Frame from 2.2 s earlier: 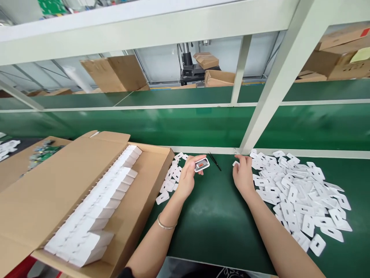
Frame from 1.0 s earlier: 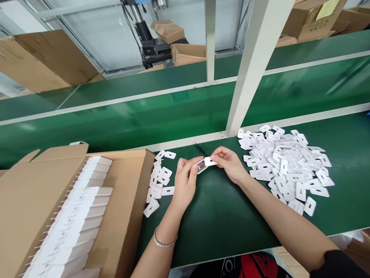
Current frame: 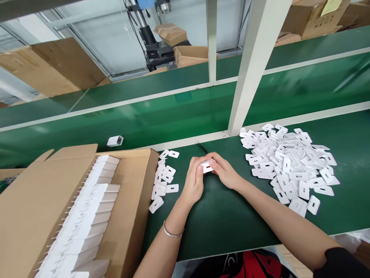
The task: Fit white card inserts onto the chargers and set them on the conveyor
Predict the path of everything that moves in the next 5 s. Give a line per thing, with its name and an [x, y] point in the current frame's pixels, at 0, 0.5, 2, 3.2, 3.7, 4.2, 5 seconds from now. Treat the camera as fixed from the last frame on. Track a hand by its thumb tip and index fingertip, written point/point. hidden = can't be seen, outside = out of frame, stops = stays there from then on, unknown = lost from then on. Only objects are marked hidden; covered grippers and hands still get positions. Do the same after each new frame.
white USB charger: [206, 165] [206, 165] [206, 164] [206, 159] [202, 156] [148, 137] [115, 174]
white slotted insert: [207, 167] [207, 166] [206, 168] [205, 165] [206, 159] [150, 142] hidden
left hand: [201, 165]/[210, 159] [201, 165]/[210, 158] [204, 167]/[210, 159] [193, 158]/[204, 151] [198, 155]/[199, 146] [150, 134]/[151, 135] [121, 174]/[116, 171]
right hand: [208, 159]/[204, 162] [207, 158]/[203, 162] [206, 163]/[204, 161] [211, 159]/[206, 155] [223, 145]/[225, 136] [221, 149]/[225, 141] [225, 150]/[224, 144]

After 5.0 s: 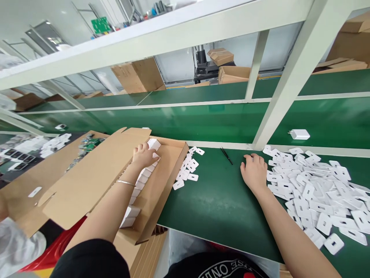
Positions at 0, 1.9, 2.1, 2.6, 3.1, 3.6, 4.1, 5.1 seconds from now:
white USB charger: [146, 129] [210, 118] [243, 115] [245, 137] [223, 146] [222, 147] [224, 146] [230, 148]
white slotted insert: hidden [238, 160] [238, 160] [240, 158] [260, 147] [236, 160] [224, 162] [228, 164]
left hand: [159, 157]/[156, 154] [205, 126]/[198, 115] [224, 127]/[219, 114] [231, 160]/[227, 147] [228, 165]/[225, 156] [218, 159]/[224, 160] [220, 158]/[223, 159] [225, 159]/[231, 160]
right hand: [245, 162]/[244, 157] [236, 159]/[236, 155] [239, 163]/[237, 155] [239, 161]/[241, 156] [258, 151]/[262, 148] [235, 163]/[235, 156] [226, 166]/[222, 158] [230, 160]/[227, 160]

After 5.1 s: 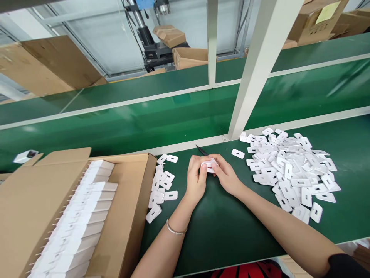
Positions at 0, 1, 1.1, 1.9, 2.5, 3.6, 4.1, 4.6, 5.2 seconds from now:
white USB charger: [209, 164] [211, 166] [211, 165] [209, 164] [180, 142] [109, 155] hidden hidden hidden
white slotted insert: [209, 167] [212, 167] [211, 167] [210, 172] [188, 144] hidden hidden hidden hidden
white USB charger: [26, 156] [26, 156] [26, 156] [26, 156] [26, 156] [26, 156] [162, 126] [203, 127] [188, 186]
white slotted insert: [238, 154] [238, 154] [238, 154] [238, 154] hidden [222, 151] [220, 150] [220, 150] [210, 163]
left hand: [205, 162]/[211, 160] [205, 163]/[213, 162] [204, 162]/[212, 162] [196, 159]/[205, 151] [173, 133]/[172, 131] [114, 153]/[112, 152] [161, 129]/[154, 129] [174, 126]/[177, 125] [181, 166]/[196, 168]
right hand: [211, 162]/[207, 160] [215, 159]/[209, 163] [208, 164]/[208, 164] [207, 169]/[207, 157] [227, 146]/[225, 143] [226, 153]/[220, 148] [224, 154]/[220, 148] [221, 152]/[218, 148] [212, 166]/[209, 162]

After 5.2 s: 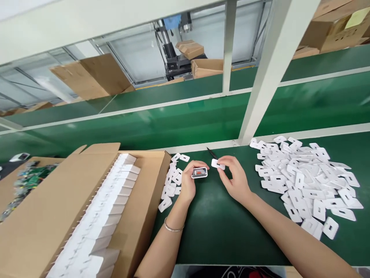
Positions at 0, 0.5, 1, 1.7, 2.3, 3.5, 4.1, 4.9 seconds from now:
white slotted insert: [218, 164] [232, 156] stops
black tweezers: [213, 154] [213, 154] [220, 164] [234, 156] [233, 171] stops
left hand: [193, 165]/[205, 168] [212, 172]/[203, 165] [211, 175]/[202, 168] [217, 179]/[209, 173] [215, 174]/[208, 172] [212, 172]/[208, 172] [213, 173]/[208, 171] [214, 175]/[209, 172]
right hand: [220, 167]/[217, 164] [215, 169]/[210, 164] [219, 165]/[217, 164] [230, 152]/[225, 157] [218, 171]/[216, 173] [220, 171]/[216, 175] [220, 170]/[217, 174] [218, 172]/[215, 175]

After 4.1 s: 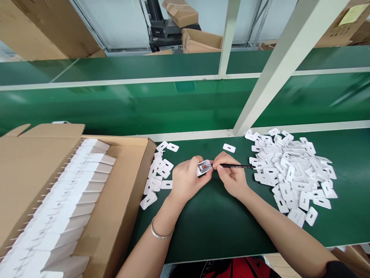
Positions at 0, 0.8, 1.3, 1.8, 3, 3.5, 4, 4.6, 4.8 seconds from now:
white slotted insert: [229, 148] [229, 148] [229, 148] [229, 148] [225, 150] [220, 152] [221, 150] [208, 165] [207, 167]
black tweezers: [232, 165] [232, 167] [238, 163] [232, 169] [210, 155] stops
right hand: [218, 163]/[214, 168] [216, 166]/[212, 169] [222, 162]/[217, 166] [215, 169]/[213, 173] [228, 156]/[228, 146] [221, 155]/[225, 151] [227, 149]/[223, 152] [213, 160]/[211, 164] [210, 160]/[209, 158]

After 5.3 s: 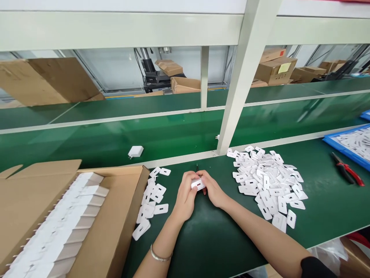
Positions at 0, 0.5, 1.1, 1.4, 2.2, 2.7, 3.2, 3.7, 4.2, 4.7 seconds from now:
white USB charger: [198, 184] [195, 181] [197, 180] [182, 172] [185, 171] [195, 179] [201, 178] [199, 181] stops
white slotted insert: [198, 185] [195, 182] [197, 181] [181, 172] [186, 171] [195, 179] [200, 181] stops
white USB charger: [136, 151] [136, 151] [136, 151] [136, 151] [198, 158] [204, 159] stops
left hand: [195, 183]/[200, 180] [191, 178]/[196, 178] [191, 176]/[193, 180] [174, 170]/[181, 171] [176, 169]/[185, 170] [186, 173]/[195, 176] [197, 179]/[203, 174] [196, 179]/[205, 178] stops
right hand: [201, 175]/[194, 178] [198, 178]/[196, 177] [200, 174]/[202, 178] [191, 160]/[189, 151] [197, 162]/[194, 152] [197, 181]/[193, 177] [204, 175]/[198, 175] [202, 177]/[197, 178] [201, 178]/[197, 179] [202, 176]/[198, 178]

